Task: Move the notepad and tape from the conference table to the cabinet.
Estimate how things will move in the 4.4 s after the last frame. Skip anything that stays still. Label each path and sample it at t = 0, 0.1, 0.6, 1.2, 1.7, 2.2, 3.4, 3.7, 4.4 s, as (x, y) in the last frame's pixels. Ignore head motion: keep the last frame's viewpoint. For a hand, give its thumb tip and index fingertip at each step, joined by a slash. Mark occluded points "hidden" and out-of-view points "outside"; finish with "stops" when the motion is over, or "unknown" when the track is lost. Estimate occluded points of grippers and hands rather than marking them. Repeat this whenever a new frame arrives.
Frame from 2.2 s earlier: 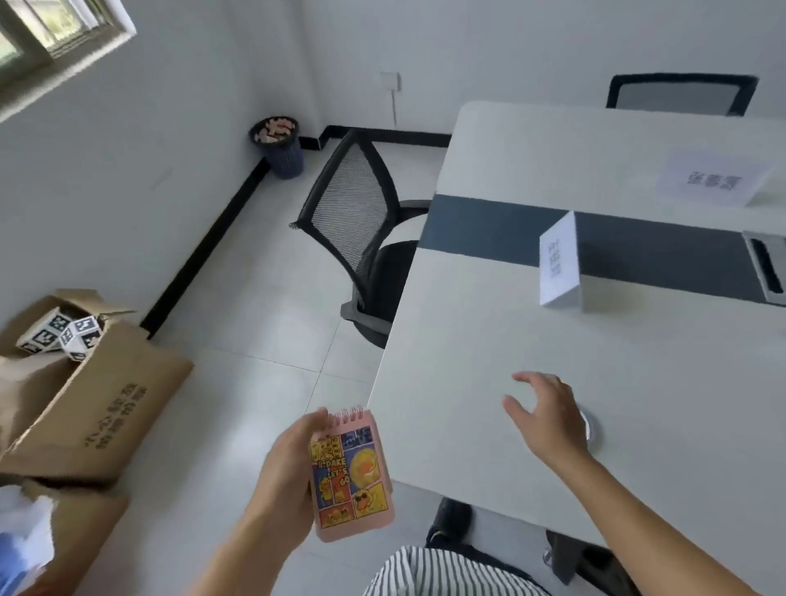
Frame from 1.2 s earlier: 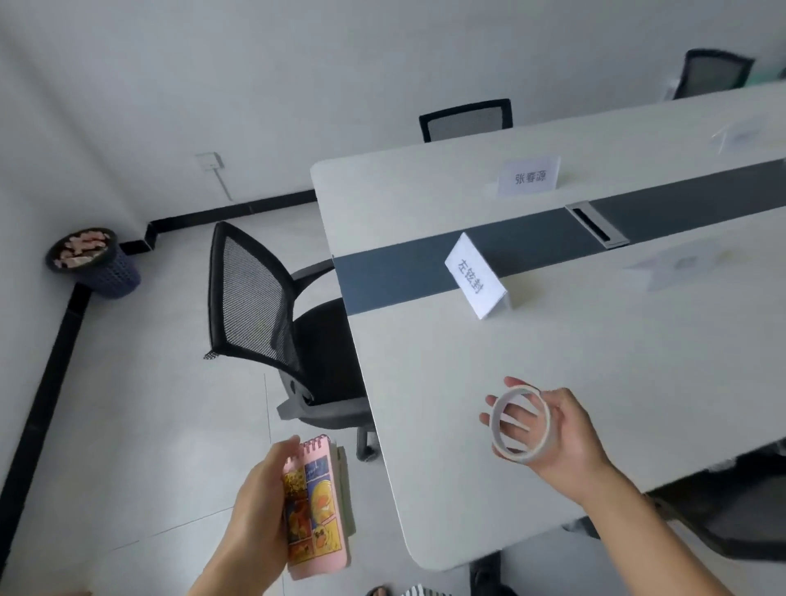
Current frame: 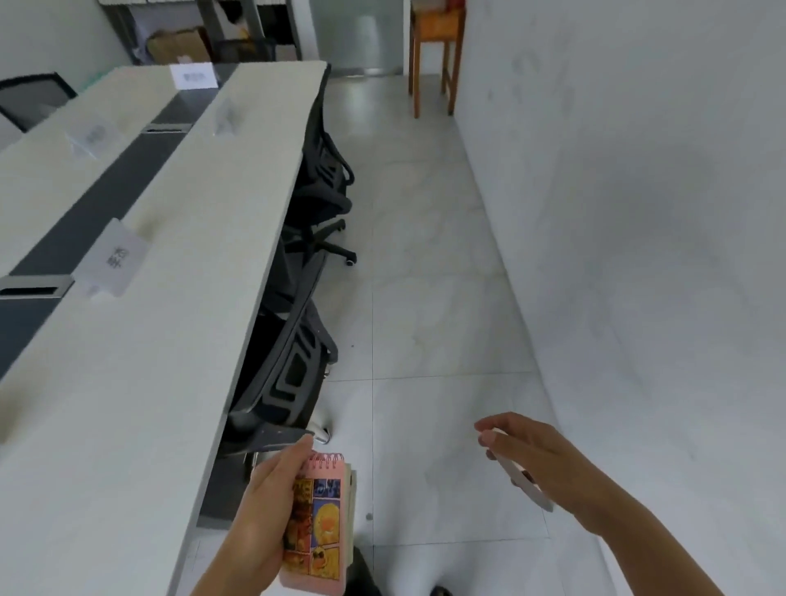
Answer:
pink cartoon spiral notepad: (316, 524) (335, 475) (387, 243) (426, 136) (412, 91) (415, 50) (362, 3) outside outside
green sticky note pad: (351, 512) (367, 469) (414, 257) (440, 138) hidden hidden hidden hidden hidden
white tape roll: (523, 479) (536, 447) (525, 236) (534, 125) (497, 72) (485, 40) outside outside outside
left hand: (314, 439)/(321, 475) (330, 402)/(345, 434) (384, 206)/(388, 225) (421, 114)/(426, 126) (406, 74)/(411, 84) (412, 35)/(415, 44) outside/(362, 3) outside outside
right hand: (481, 433)/(472, 432) (497, 407)/(488, 409) (507, 205)/(499, 216) (520, 106)/(516, 112) (484, 56)/(480, 68) (476, 28)/(473, 39) outside outside outside

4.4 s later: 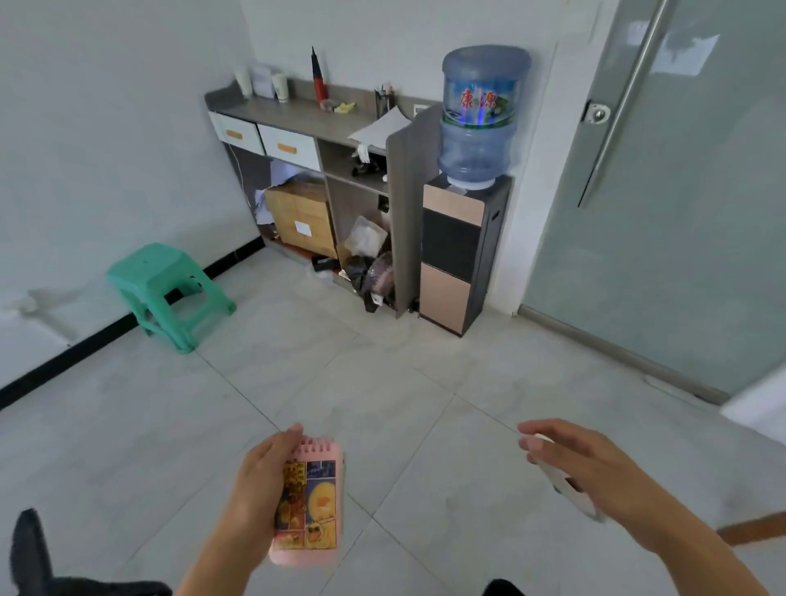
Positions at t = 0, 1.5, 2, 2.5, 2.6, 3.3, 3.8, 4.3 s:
pink cartoon spiral notepad: (307, 504) (208, 173) (224, 140) (235, 116) (245, 115) (279, 119) (287, 114) (288, 110)
white tape roll: (567, 484) (293, 149) (285, 107) (283, 99) (285, 100) (310, 118) (304, 108) (308, 103)
left hand: (302, 428)/(314, 456) (198, 149)/(205, 157) (216, 119)/(222, 127) (234, 100)/(237, 105) (242, 100)/(246, 102) (278, 105)/(280, 107) (284, 99)/(285, 101) (283, 94)/(285, 97)
right hand: (527, 443)/(515, 436) (279, 143)/(277, 146) (273, 102)/(270, 104) (274, 91)/(277, 98) (276, 91)/(280, 100) (300, 114)/(309, 118) (295, 108)/(303, 107) (281, 101)/(286, 102)

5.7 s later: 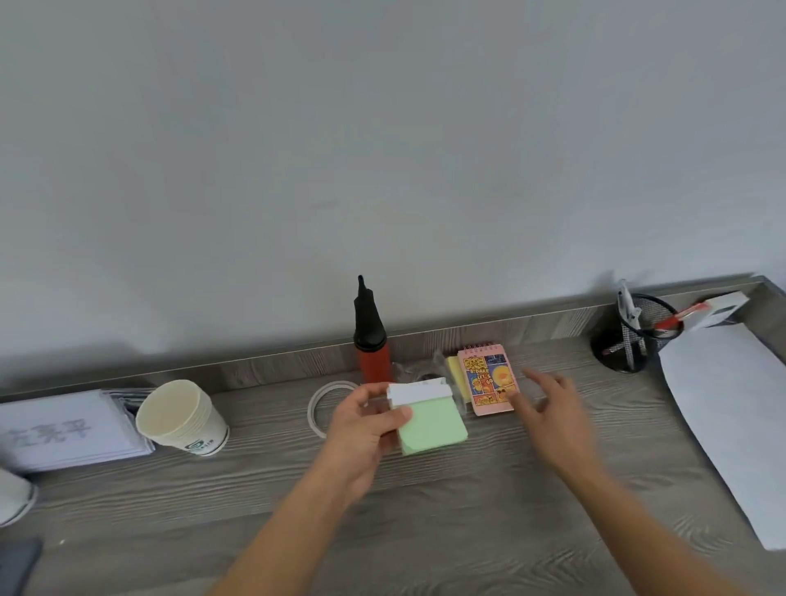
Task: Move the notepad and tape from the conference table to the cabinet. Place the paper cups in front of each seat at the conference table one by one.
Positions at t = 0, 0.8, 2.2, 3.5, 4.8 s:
green sticky note pad: (429, 418) (484, 367) hidden hidden hidden
stack of paper cups: (184, 419) (184, 419) outside hidden hidden
left hand: (408, 415)/(399, 392) (242, 487)/(215, 479) outside unknown
right hand: (507, 389)/(521, 369) (473, 382)/(479, 366) outside unknown

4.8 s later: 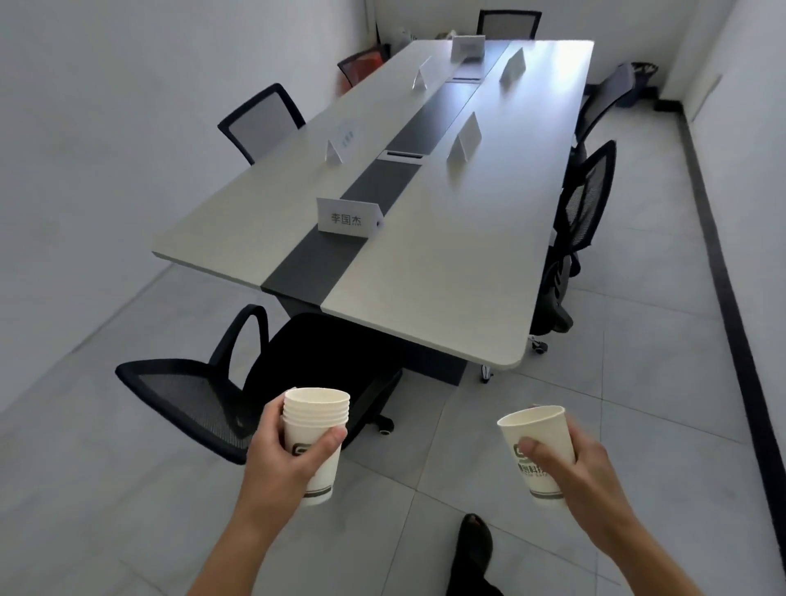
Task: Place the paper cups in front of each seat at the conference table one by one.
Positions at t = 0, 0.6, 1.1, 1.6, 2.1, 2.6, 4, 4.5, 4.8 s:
stack of paper cups: (313, 442) (287, 255) (282, 196) (292, 203) (293, 184) (326, 188) (631, 240) (728, 170) (769, 133)
white paper cup: (539, 452) (422, 250) (395, 188) (382, 195) stops
left hand: (344, 438)/(313, 396) (308, 255)/(287, 241) (297, 195)/(282, 190) (306, 205)/(289, 204) (309, 190)/(294, 181) (338, 210)/(334, 177) (649, 255)/(644, 223) (746, 179)/(731, 164) outside/(760, 128)
right hand: (524, 451)/(522, 424) (410, 235)/(416, 248) (386, 191)/(399, 180) (373, 202)/(386, 188) (389, 199)/(395, 195) (352, 191)/(355, 191) outside outside outside

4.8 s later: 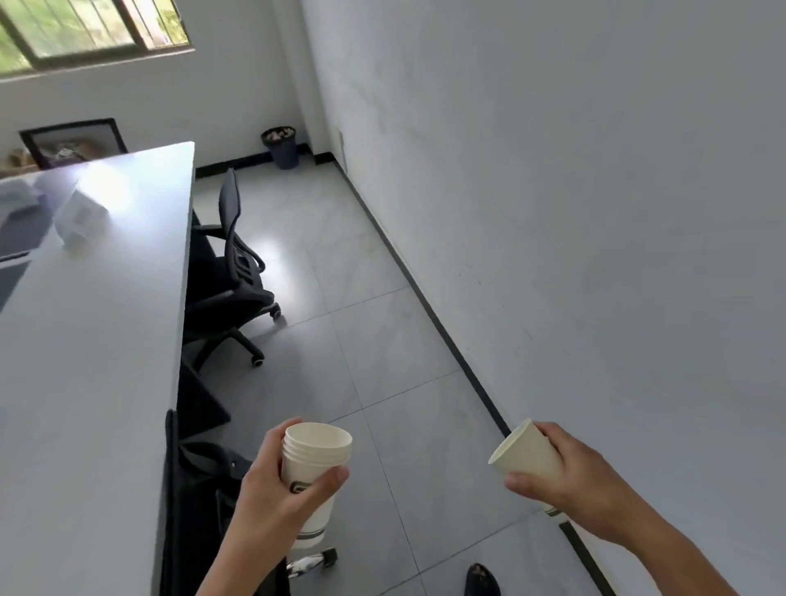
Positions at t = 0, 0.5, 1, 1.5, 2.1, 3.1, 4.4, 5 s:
stack of paper cups: (313, 479) (232, 367) (129, 273) (71, 274) outside outside (163, 189) (224, 130)
white paper cup: (531, 461) (378, 289) (255, 226) (129, 227) outside outside stops
white paper cup: hidden hidden hidden hidden hidden hidden (164, 158) (270, 105)
left hand: (349, 479)/(312, 424) (253, 352)/(216, 339) (145, 258)/(110, 262) (84, 256)/(43, 283) outside outside (176, 186)/(162, 173) (233, 127)/(226, 121)
right hand: (505, 482)/(515, 428) (363, 295)/(367, 278) (242, 227)/(243, 222) (123, 224)/(110, 223) outside outside (169, 158)/(171, 165) (268, 109)/(275, 112)

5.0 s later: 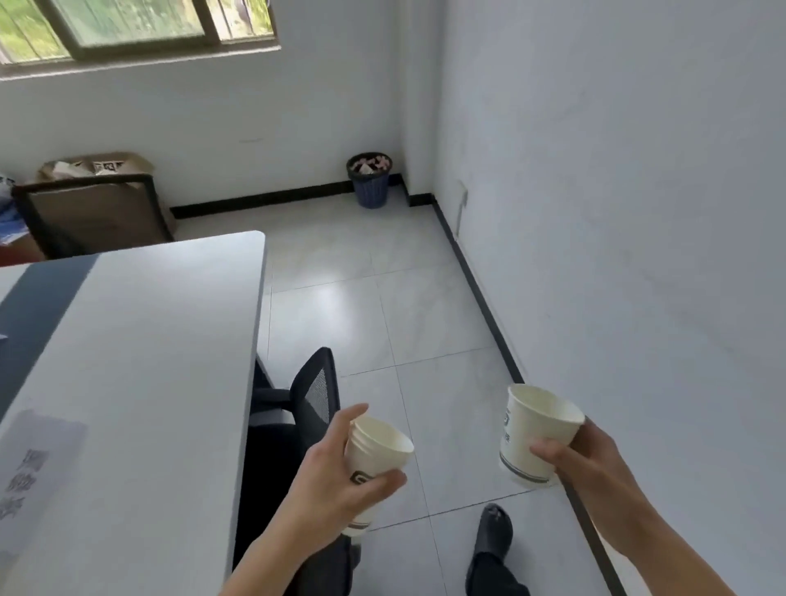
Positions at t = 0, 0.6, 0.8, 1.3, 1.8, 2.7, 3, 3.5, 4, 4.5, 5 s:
stack of paper cups: (371, 469) (371, 277) (321, 246) (228, 209) (188, 217) (68, 371) (41, 365) (55, 268) (193, 181) (242, 138) (208, 89)
white paper cup: (537, 433) (481, 222) (424, 201) (307, 161) (189, 172) (19, 380) (28, 384) (28, 384) (28, 384) hidden hidden
white paper cup: hidden hidden hidden hidden hidden hidden hidden hidden (207, 172) (251, 106) (282, 68)
left hand: (403, 481)/(373, 406) (390, 270)/(362, 257) (338, 235)/(313, 234) (241, 196)/(209, 202) (190, 201)/(158, 229) (61, 351)/(45, 398) (40, 344)/(14, 388) (84, 253)/(37, 270) (214, 180)/(187, 168) (256, 138)/(241, 130) (218, 84)/(202, 86)
right hand: (530, 453)/(523, 410) (477, 232)/(473, 221) (422, 210)/(418, 202) (310, 171)/(303, 165) (197, 178)/(185, 180) (37, 384)/(10, 379) (63, 381)/(6, 385) (62, 249)/(76, 249) (216, 163)/(214, 163) (256, 108)/(249, 106) (279, 74)/(280, 67)

